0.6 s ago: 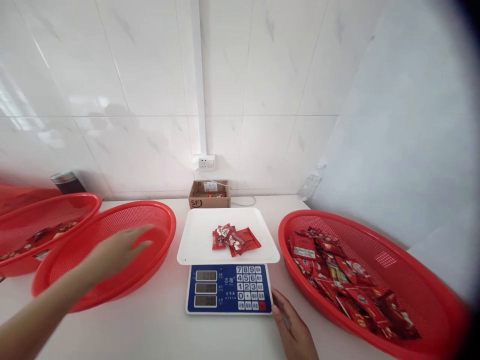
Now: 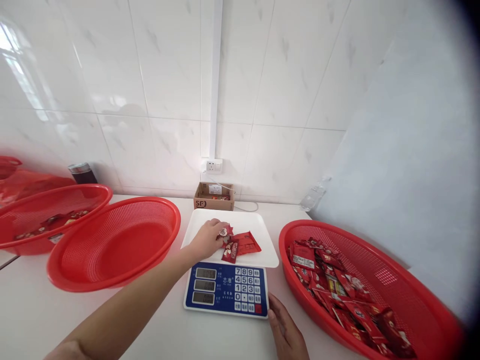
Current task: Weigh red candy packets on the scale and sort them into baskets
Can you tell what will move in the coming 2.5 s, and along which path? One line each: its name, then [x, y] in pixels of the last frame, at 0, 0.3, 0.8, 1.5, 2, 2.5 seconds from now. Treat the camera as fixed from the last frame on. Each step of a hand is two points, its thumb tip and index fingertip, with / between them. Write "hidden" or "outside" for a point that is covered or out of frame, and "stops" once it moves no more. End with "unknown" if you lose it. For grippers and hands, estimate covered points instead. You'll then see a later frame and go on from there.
small red and white candy packet: [223, 233] [195, 235] [140, 240] stops
dark red candy packet: [221, 240] [221, 240] [223, 236] [120, 251] stops
left hand: [219, 236]/[229, 226] [184, 220]/[190, 208] [226, 236]/[228, 231] [206, 225]/[212, 217] [219, 228]/[228, 221] [228, 248]/[229, 241]

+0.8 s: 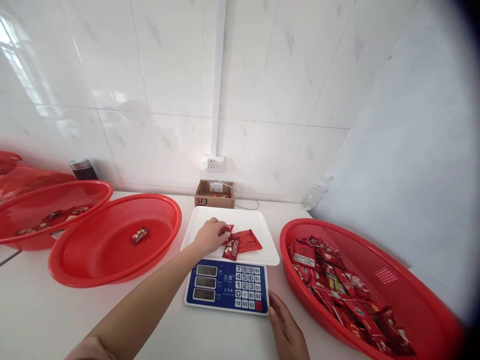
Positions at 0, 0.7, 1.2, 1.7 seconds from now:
dark red candy packet: [225, 234] [123, 248] stops
tiny red candy packet: [229, 228] [229, 228] [223, 220] hidden
left hand: [227, 234]/[229, 229] [207, 222]/[213, 215] [220, 226]/[229, 219] [229, 246]/[230, 239]

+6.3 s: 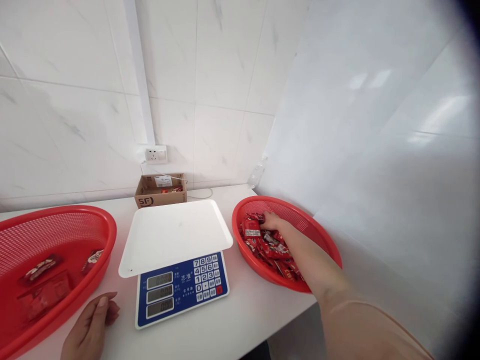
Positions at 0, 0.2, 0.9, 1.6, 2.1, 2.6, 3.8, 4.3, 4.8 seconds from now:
red candy packet with white emblem: hidden hidden hidden [195, 226] [204, 229] [156, 237] stops
red polka-dot candy packet: hidden hidden hidden hidden hidden [189, 214] [194, 229] stops
small dark red candy packet: hidden hidden hidden hidden [187, 227] [181, 242] stops
left hand: [104, 302]/[109, 297] [106, 302]/[111, 297] [114, 298]/[118, 296] [111, 302]/[120, 302] [112, 301]/[121, 302] [114, 302]/[121, 303] stops
right hand: [259, 221]/[261, 217] [259, 223]/[259, 220] [266, 199]/[265, 198] [174, 215]/[177, 213] [176, 212]/[190, 218] [181, 222]/[181, 213] unknown

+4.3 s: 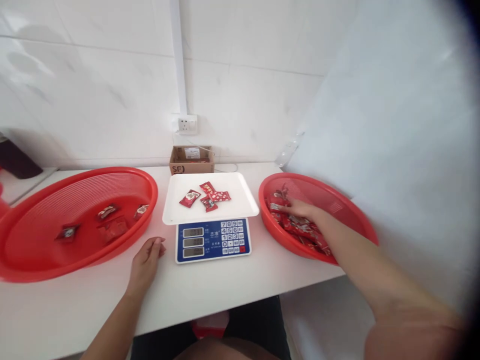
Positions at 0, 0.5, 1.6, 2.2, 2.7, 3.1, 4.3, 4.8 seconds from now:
red candy packet with white emblem: hidden [293, 197] [259, 181] [201, 201] stops

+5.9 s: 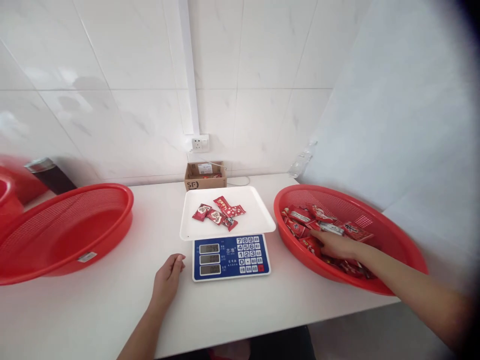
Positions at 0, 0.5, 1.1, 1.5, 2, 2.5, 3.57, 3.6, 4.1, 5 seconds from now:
red candy packet with white emblem: [215, 216] [215, 216] [215, 216] [215, 216] [215, 216] [215, 216] [216, 216] [216, 216] [138, 233] [138, 233]
red candy packet with round logo: hidden [298, 206] [243, 223] stops
red oval plastic basket with sticker: [61, 232] [61, 232] [61, 232] [61, 232] [94, 224] [102, 238] stops
left hand: [181, 257]/[183, 260] [181, 256]/[184, 259] [180, 256]/[183, 259] [180, 256]/[184, 259] [122, 230]/[116, 229] [186, 230]/[182, 217] [212, 221]/[225, 216] [210, 219]/[222, 214] [204, 218]/[206, 208] [220, 208]/[216, 196]

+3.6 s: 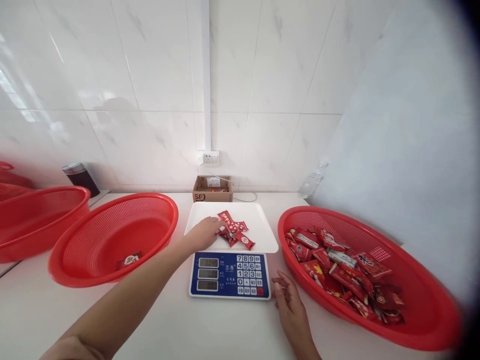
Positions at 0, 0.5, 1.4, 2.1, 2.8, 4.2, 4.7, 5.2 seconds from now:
red polka-dot candy packet: [240, 227] [240, 227] [240, 227] [234, 224] hidden [136, 245] stops
red candy packet with white emblem: [220, 230] [147, 238] stops
red candy packet with round logo: [246, 241] [246, 241] [246, 241] [246, 241] [230, 219] hidden hidden hidden
handful of red candy packets: hidden hidden hidden hidden hidden [315, 270] [324, 263] [309, 228]
left hand: [214, 232]/[226, 229] [208, 231]/[211, 221] [224, 222]/[222, 211] [237, 227]/[238, 224] [228, 224]/[232, 219] unknown
right hand: [277, 284]/[277, 275] [276, 283]/[276, 273] [274, 283]/[274, 275] [276, 284]/[275, 274] [275, 284]/[275, 275] [324, 284]/[311, 260] [334, 273]/[317, 256] [310, 233]/[300, 214]

